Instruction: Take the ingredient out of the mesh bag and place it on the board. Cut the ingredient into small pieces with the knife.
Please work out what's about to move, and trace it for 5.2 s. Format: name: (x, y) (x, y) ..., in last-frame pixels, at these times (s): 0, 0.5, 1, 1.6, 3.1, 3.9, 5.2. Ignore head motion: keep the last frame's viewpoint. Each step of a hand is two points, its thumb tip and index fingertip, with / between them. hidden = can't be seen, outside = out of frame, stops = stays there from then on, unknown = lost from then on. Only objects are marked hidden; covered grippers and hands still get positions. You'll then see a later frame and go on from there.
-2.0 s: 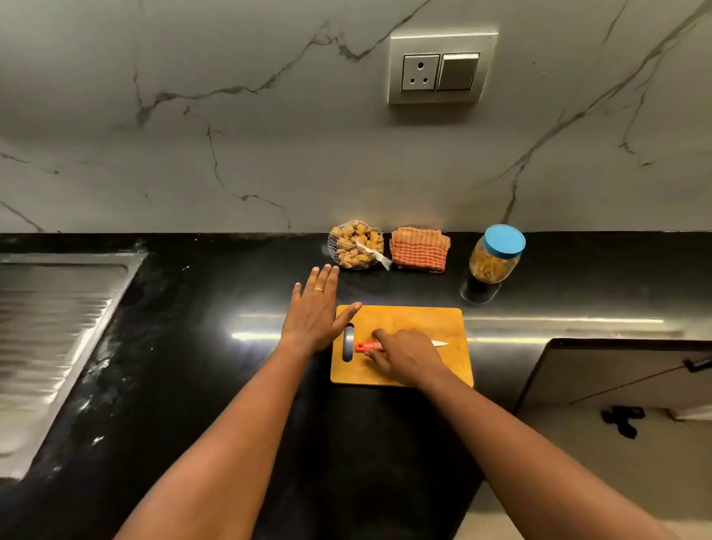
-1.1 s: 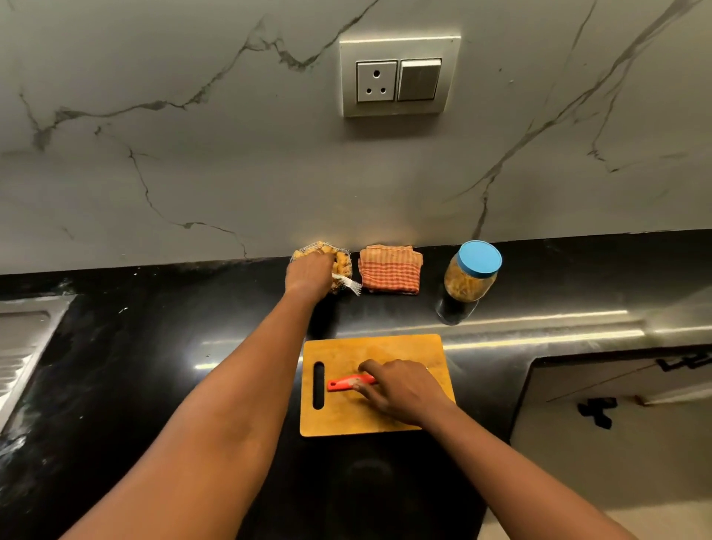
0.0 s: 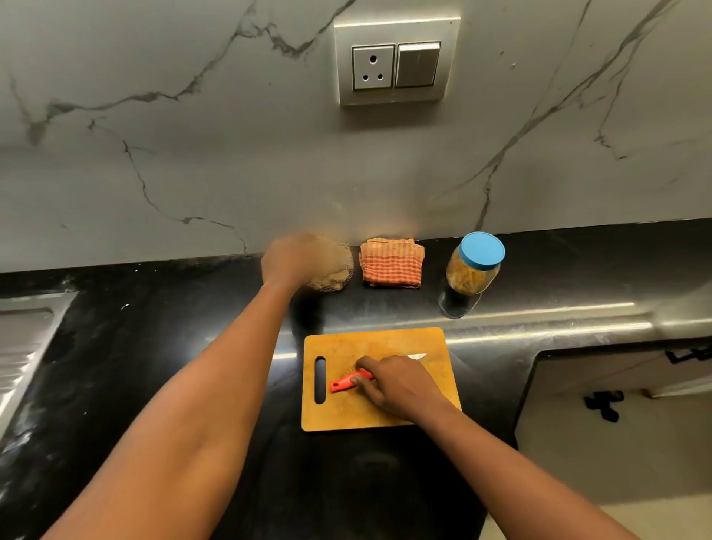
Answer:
small knife with red handle: (376, 372) (374, 371) (377, 373) (387, 373) (393, 382) (389, 382) (384, 379)
piece of ginger: hidden (315, 231) (345, 307) (354, 363) (361, 360) stops
left hand: (313, 248)/(314, 238) (317, 244)/(311, 234) (343, 314)/(342, 308) (352, 365)/(352, 349) (363, 368)/(358, 351) (369, 362)/(367, 351) (367, 361)/(367, 353)
right hand: (354, 376)/(359, 362) (346, 374)/(364, 370) (366, 377)/(373, 370) (383, 386)/(393, 368) (392, 387)/(396, 382) (389, 389)/(394, 388) (384, 382)/(386, 379)

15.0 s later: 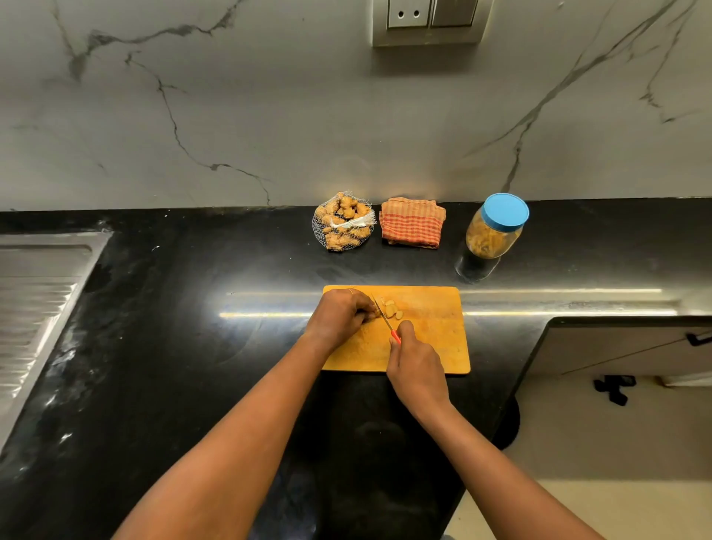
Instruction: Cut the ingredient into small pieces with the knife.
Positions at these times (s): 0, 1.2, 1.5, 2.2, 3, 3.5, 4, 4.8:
right hand: (392, 338)/(397, 328) (390, 345)/(393, 346) (399, 345)/(401, 341) (395, 333)/(395, 340) (396, 340)/(387, 348) (394, 334)/(396, 331) (393, 341)/(396, 339) (389, 340)/(391, 339)

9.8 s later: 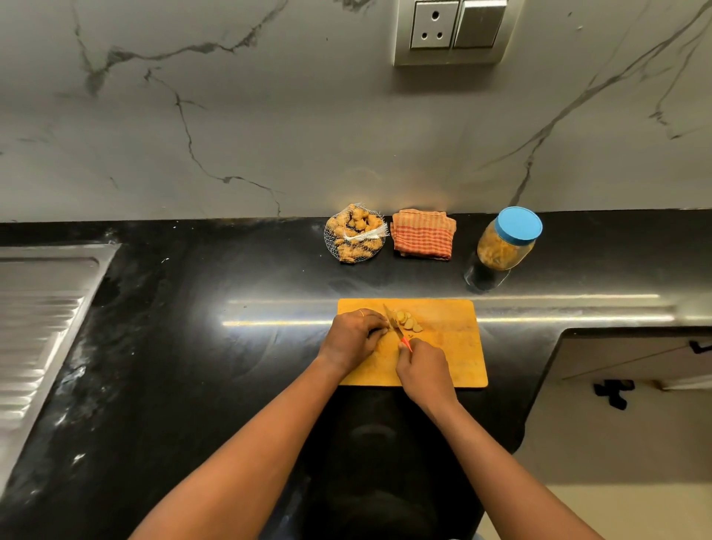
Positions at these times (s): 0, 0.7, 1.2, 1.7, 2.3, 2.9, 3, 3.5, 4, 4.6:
small knife with red handle: (404, 340) (413, 347) (406, 349) (402, 349) (400, 349) (401, 348) (407, 354) (412, 354) (407, 355) (404, 352)
right hand: (403, 342)/(401, 357) (413, 349)/(404, 367) (404, 351)/(405, 365) (399, 352)/(403, 358) (400, 351)/(404, 355) (401, 349)/(404, 356) (406, 354)/(409, 363) (410, 355)/(409, 380) (406, 355)/(404, 382) (402, 354)/(406, 360)

